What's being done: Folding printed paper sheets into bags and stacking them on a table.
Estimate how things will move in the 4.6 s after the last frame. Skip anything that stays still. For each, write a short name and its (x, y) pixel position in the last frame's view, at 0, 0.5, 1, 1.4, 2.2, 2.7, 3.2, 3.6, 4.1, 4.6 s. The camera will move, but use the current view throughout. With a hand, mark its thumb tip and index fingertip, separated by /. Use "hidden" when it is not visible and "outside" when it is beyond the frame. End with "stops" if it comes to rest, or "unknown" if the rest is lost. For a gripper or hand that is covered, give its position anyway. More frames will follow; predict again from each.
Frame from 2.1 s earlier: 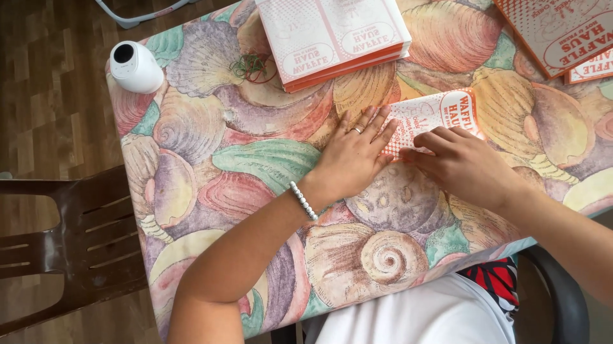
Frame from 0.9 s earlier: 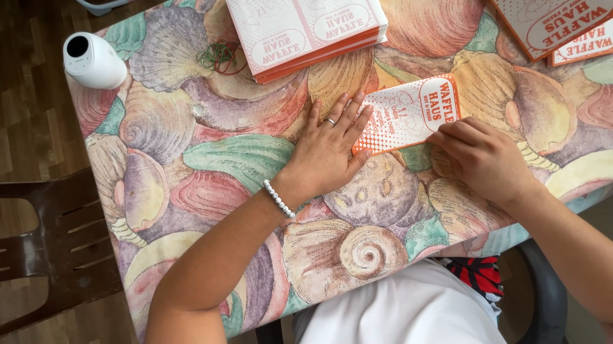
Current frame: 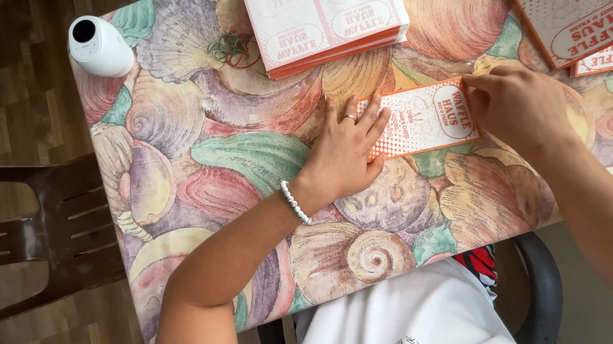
folded orange and white paper bag: (419, 118) (418, 120) (426, 126) (439, 127) (516, 90) hidden hidden hidden hidden hidden
bunch of folded orange paper bags: (570, 23) (570, 23) outside outside outside (556, 15) (521, 43) (539, 50) (544, 51) (546, 61)
left hand: (386, 156)/(388, 108) (390, 156)/(390, 108) (387, 157)/(401, 114) (381, 134)/(399, 79) (462, 44)/(469, 37) (530, 42)/outside (501, 62)/(495, 24) (502, 71)/(496, 44) (508, 76)/(481, 65) (531, 57)/(523, 33)
right hand: (479, 81)/(463, 83) (447, 159)/(440, 156) outside (594, 3)/outside (577, 26)/(584, 21) (507, 70)/(504, 52) (500, 95)/(541, 2) (535, 112)/outside (575, 71)/outside (577, 42)/(591, 37)

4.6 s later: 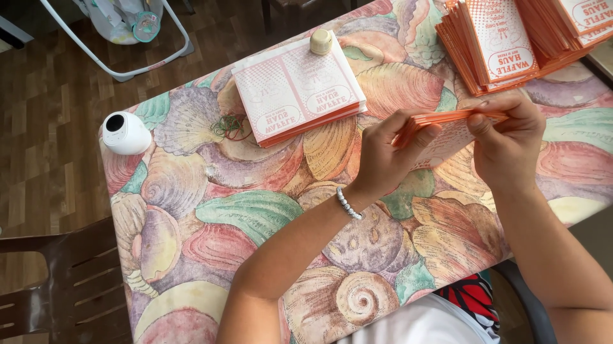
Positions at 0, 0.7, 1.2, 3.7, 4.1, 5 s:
bunch of folded orange paper bags: (450, 132) (430, 141) (442, 128) (502, 65) stops
thin batch of printed paper sheets: (299, 87) (299, 87) (299, 87) (299, 87) (299, 87) (308, 76)
left hand: (433, 132)/(431, 114) (409, 118)/(411, 110) (411, 118)/(420, 108) (459, 57)/(443, 58) (312, 119)/(299, 99) (283, 114)/(258, 91)
right hand: (473, 116)/(483, 111) (458, 122)/(466, 103) (468, 124)/(490, 75) outside (321, 119)/(318, 86) (298, 113)/(300, 110)

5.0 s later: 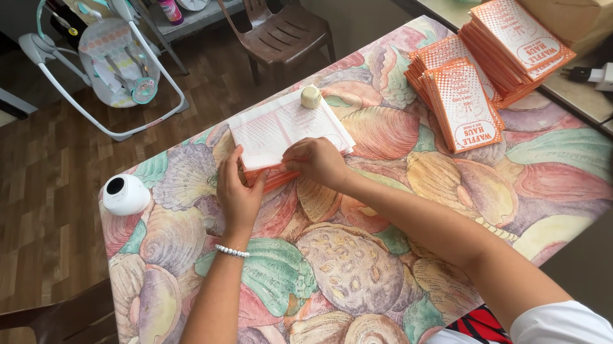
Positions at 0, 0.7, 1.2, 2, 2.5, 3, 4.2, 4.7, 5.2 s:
thin batch of printed paper sheets: (289, 129) (290, 131) (291, 130) (291, 129) (291, 133) (285, 134) (282, 163) (298, 182) (323, 184)
left hand: (268, 167)/(242, 149) (268, 171)/(257, 177) (267, 173)/(258, 171) (267, 174)/(257, 173) (266, 173)/(262, 168) (268, 177)/(266, 174) (240, 166)/(233, 158) (257, 164)/(255, 158) (288, 160)/(288, 152)
right hand: (282, 165)/(284, 161) (285, 153)/(286, 146) (280, 172)/(277, 168) (280, 163)/(280, 158) (277, 171)/(277, 161) (284, 173)/(261, 163) outside unknown

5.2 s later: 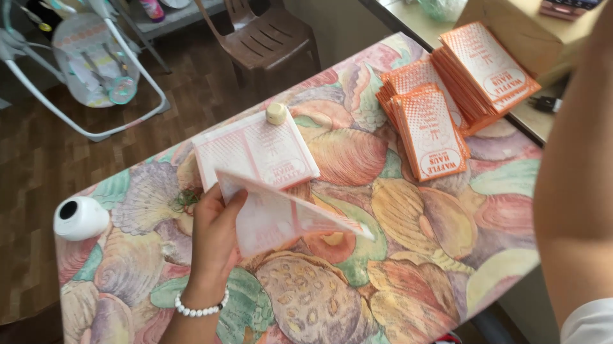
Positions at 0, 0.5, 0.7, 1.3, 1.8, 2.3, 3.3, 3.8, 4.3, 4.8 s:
thin batch of printed paper sheets: (285, 212) (286, 196) (303, 193) (322, 197) (319, 200) (322, 201) (313, 247) (341, 297) stops
left hand: (246, 192)/(246, 183) (241, 196)/(243, 191) (253, 195)/(256, 192) (257, 203)/(265, 202) (257, 212)/(266, 220) (264, 214)/(272, 223) (267, 256)/(276, 253) (267, 258)/(267, 246) (279, 253)/(281, 247) (278, 253)/(279, 252)

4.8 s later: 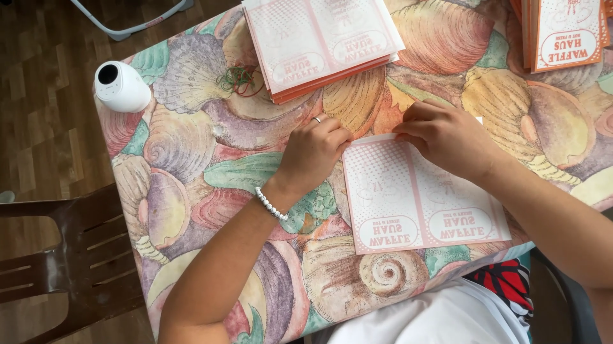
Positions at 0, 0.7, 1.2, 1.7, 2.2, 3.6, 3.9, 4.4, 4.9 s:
thin batch of printed paper sheets: (420, 188) (406, 165) (397, 121) (399, 106) (405, 107) (399, 100) (401, 95) (408, 106) (405, 99)
left hand: (347, 142)/(349, 141) (362, 142)/(355, 138) (324, 127)/(326, 133) (315, 126)/(320, 138) (318, 129)/(323, 145) (319, 126)/(322, 140) (319, 121)/(319, 136) (331, 122)/(332, 107) (328, 120)/(333, 107)
right hand: (399, 136)/(398, 132) (414, 107)/(416, 108) (453, 119)/(470, 80) (440, 125)/(447, 103) (441, 116)/(450, 106) (437, 119)/(445, 104) (442, 116)/(450, 102) (438, 123)/(440, 106) (438, 120)/(439, 108)

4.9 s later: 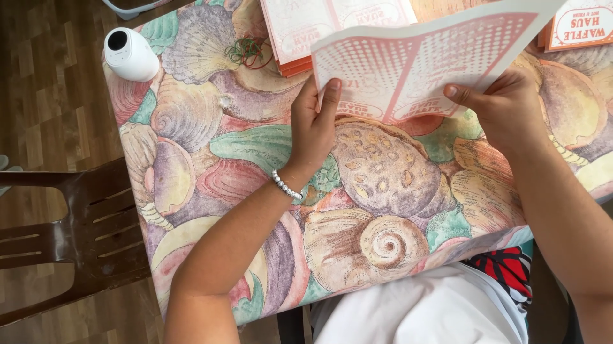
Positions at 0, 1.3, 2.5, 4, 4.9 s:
thin batch of printed paper sheets: (414, 67) (413, 64) (417, 179) (413, 164) (414, 168)
left hand: (335, 84)/(340, 74) (329, 85)/(337, 89) (333, 159)/(325, 140) (335, 120)/(335, 133) (341, 122)/(337, 141)
right hand: (447, 92)/(449, 81) (445, 89)/(451, 77) (387, 111)/(388, 117) (397, 122)/(376, 120) (385, 131)/(383, 129)

